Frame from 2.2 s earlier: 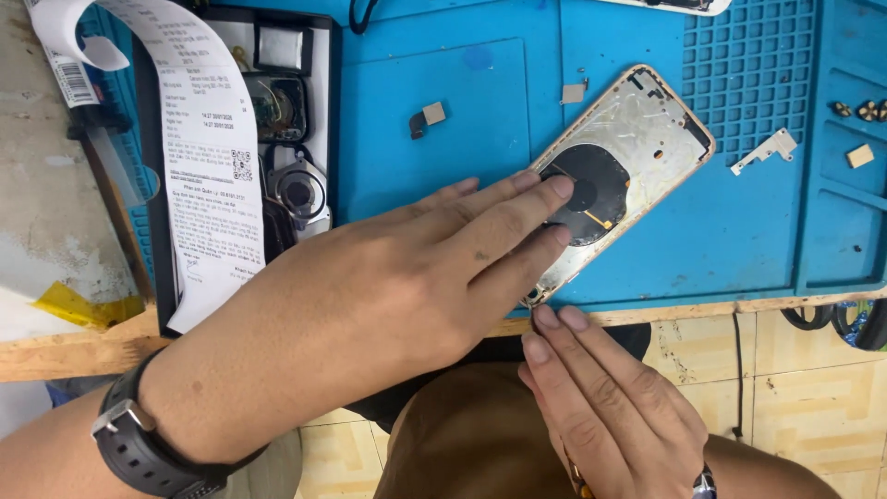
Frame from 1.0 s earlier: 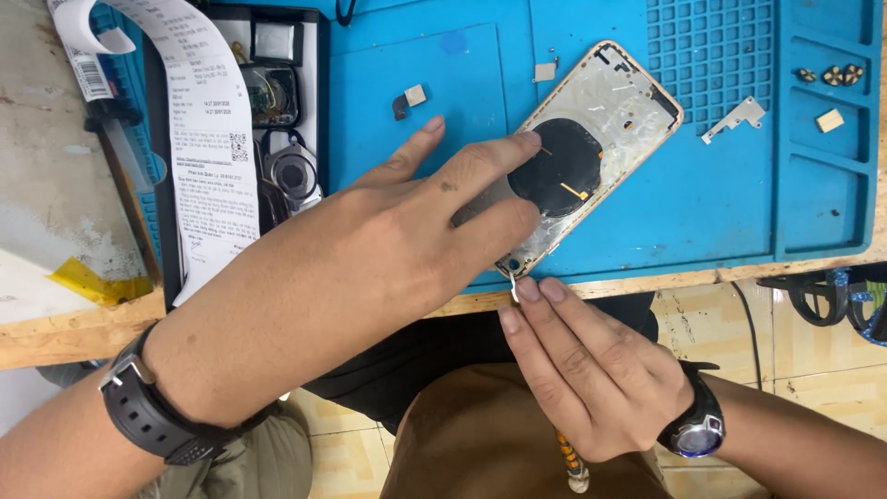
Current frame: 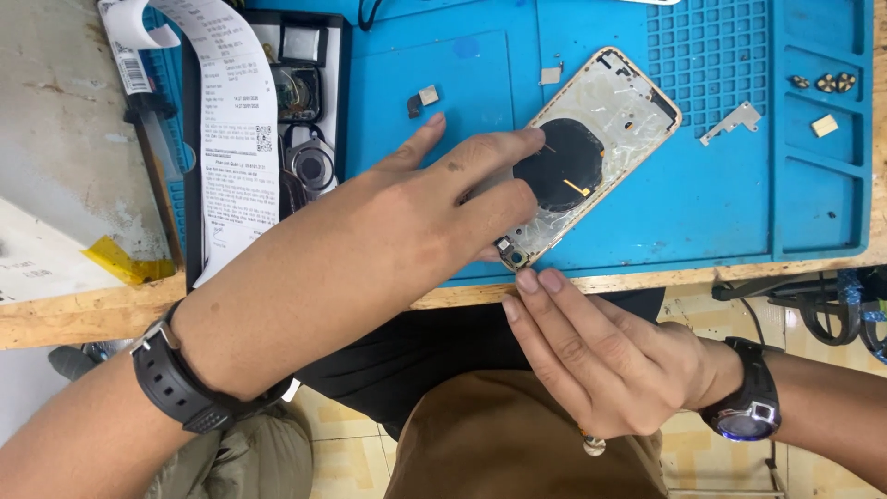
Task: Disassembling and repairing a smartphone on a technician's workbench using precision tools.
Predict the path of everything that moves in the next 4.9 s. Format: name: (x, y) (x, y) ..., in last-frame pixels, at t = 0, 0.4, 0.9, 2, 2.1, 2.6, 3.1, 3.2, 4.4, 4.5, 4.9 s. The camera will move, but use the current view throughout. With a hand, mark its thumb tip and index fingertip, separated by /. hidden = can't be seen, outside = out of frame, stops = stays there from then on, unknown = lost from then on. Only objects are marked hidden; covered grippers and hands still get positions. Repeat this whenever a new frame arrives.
opened phone body with black charging coil: (565, 161) (564, 161) (558, 161) (593, 147) (600, 144) (602, 141) (594, 147) stops
precision knife with orange patterned handle: (557, 369) (567, 392) (577, 386) (568, 350) (570, 349) (596, 366) (606, 366) (606, 367) (619, 372) (629, 370) (647, 367)
left hand: (470, 230)/(502, 220) (463, 231)/(495, 220) (454, 221)/(494, 219) (545, 229)/(543, 225) (555, 237)/(538, 230) (557, 264)/(555, 218) (552, 263)/(554, 214) (544, 261)/(547, 220) (567, 268)/(549, 228) (565, 268)/(544, 233) (553, 266)/(542, 236)
right hand: (529, 336)/(509, 300) (521, 330)/(517, 301) (529, 319)/(531, 294) (549, 317)/(528, 300) (548, 318)/(530, 300) (555, 314)/(549, 298) (550, 305)/(555, 286) (550, 310)/(554, 289) (563, 325)/(566, 298) (565, 327)/(569, 292) (575, 317)/(569, 294)

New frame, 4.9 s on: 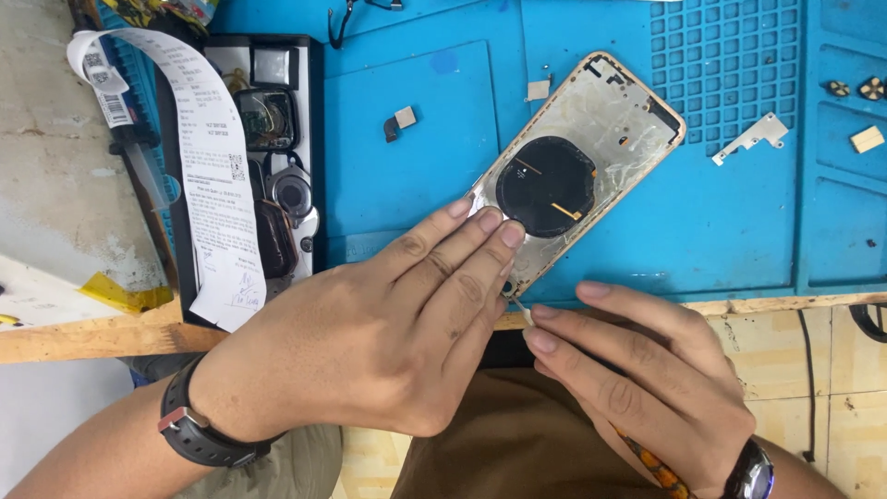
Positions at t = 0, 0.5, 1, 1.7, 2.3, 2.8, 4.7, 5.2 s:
opened phone body with black charging coil: (554, 179) (562, 177) (563, 177) (570, 167) (568, 165) (571, 166) (512, 158) (511, 165)
precision knife with orange patterned handle: (610, 423) (620, 415) (611, 414) (565, 372) (573, 388) (568, 379) hidden hidden
left hand: (501, 312)/(497, 273) (511, 313)/(501, 276) (512, 313)/(503, 273) (524, 304)/(517, 262) (528, 293)/(521, 256) (530, 293)/(523, 258) (474, 297)/(479, 254) (471, 289)/(477, 252)
right hand: (538, 358)/(528, 335) (560, 339)/(540, 330) (552, 340)/(536, 330) stops

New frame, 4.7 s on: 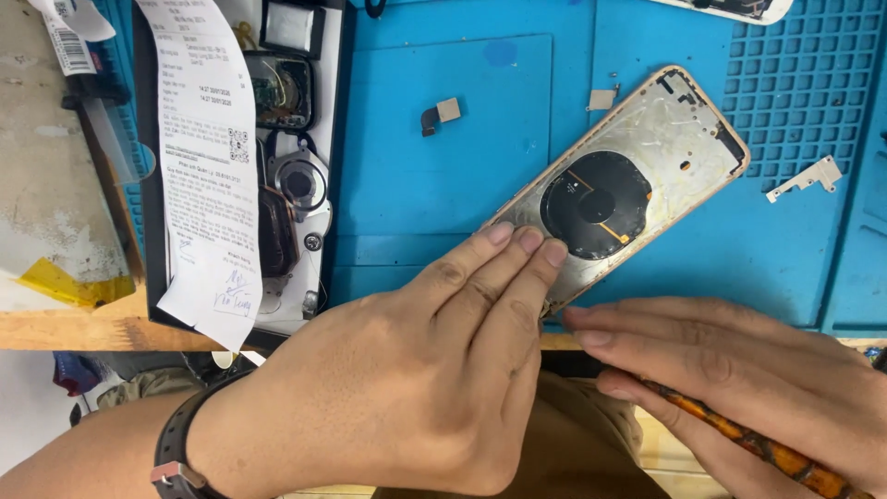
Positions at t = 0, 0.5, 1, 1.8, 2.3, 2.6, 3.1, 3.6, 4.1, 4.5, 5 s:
opened phone body with black charging coil: (604, 198) (603, 206) (612, 208) (638, 199) (647, 200) (646, 200) (635, 221) (581, 237) (521, 237) hidden hidden
precision knife with orange patterned handle: hidden hidden hidden (624, 433) (615, 439) (616, 438) (662, 478) (592, 461) (603, 454) hidden hidden
left hand: (553, 353)/(545, 295) (546, 342)/(544, 295) (556, 384)/(561, 298) (586, 360)/(572, 312) (604, 368)/(583, 308) (600, 360)/(581, 310) (566, 347)/(563, 302) (491, 322)/(538, 283) (480, 321)/(488, 241) unknown

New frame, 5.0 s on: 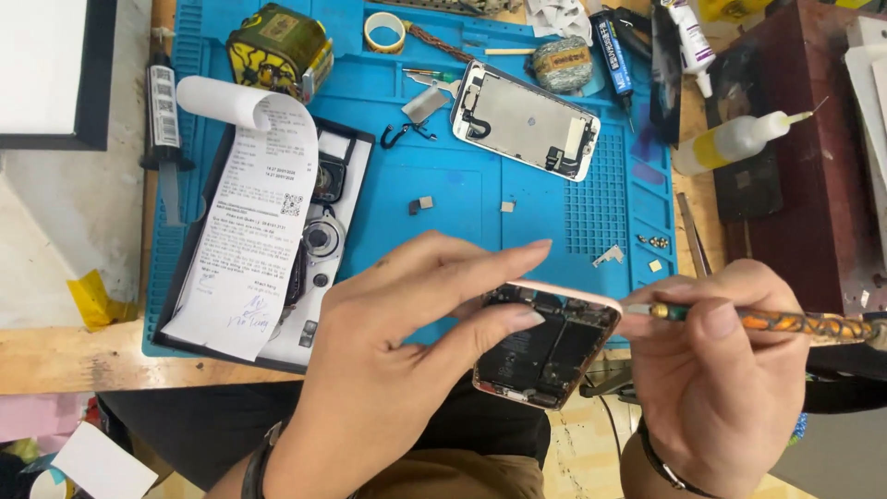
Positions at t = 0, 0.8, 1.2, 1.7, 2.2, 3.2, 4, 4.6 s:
opened phone body with black charging coil: (545, 344) (523, 332) (511, 337) (510, 346) (507, 354) (539, 361) (459, 274) (466, 259)
precision knife with orange patterned handle: (769, 322) (726, 315) (696, 298) (692, 298) (681, 297) (724, 327) (578, 423) (545, 419)
left hand: (520, 314)/(541, 242) (496, 312)/(512, 239) (488, 321)/(505, 256) (497, 333)/(510, 278) (496, 340)/(508, 284) (513, 372)/(530, 309) (467, 357)/(480, 341) (495, 331)/(495, 324)
right hand: (709, 308)/(680, 298) (668, 302)/(646, 296) (655, 294)/(631, 292) (652, 300)/(628, 293) (647, 300)/(618, 297) (669, 335)/(636, 316) (515, 383)/(524, 367) (499, 393)/(513, 372)

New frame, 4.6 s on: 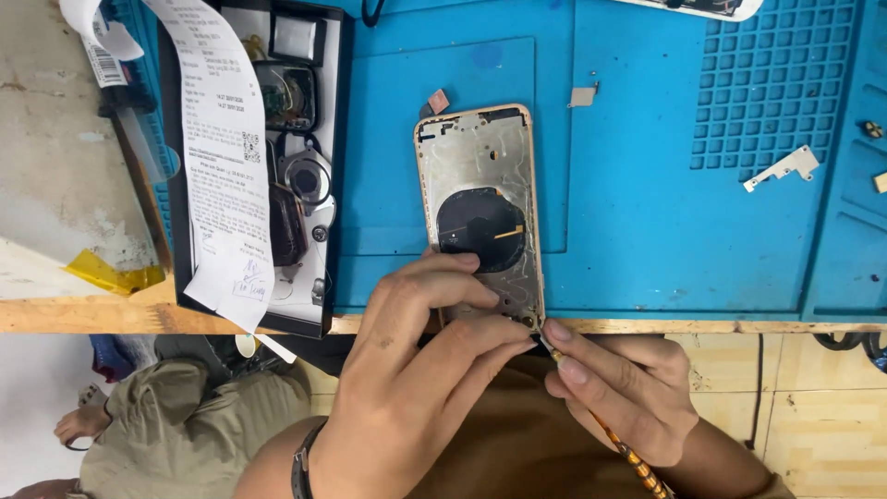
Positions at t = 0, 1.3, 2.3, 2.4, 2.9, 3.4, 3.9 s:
opened phone body with black charging coil: (480, 222) (500, 242) (512, 248) (512, 245) (505, 243) (498, 237) (508, 243)
precision knife with orange patterned handle: (606, 428) (614, 415) (591, 399) (581, 394) (574, 377) hidden hidden
left hand: (517, 340)/(520, 326) (533, 356)/(549, 258) (522, 357)/(559, 267) (524, 358)/(560, 266) (516, 355)/(545, 268) (515, 352)/(529, 259) (504, 361)/(542, 272)
right hand: (550, 377)/(567, 360) (567, 388)/(558, 342) (547, 375)/(546, 346) (546, 361)/(548, 346) (539, 353)/(558, 340) (547, 331)/(535, 337) (524, 342)/(515, 352)

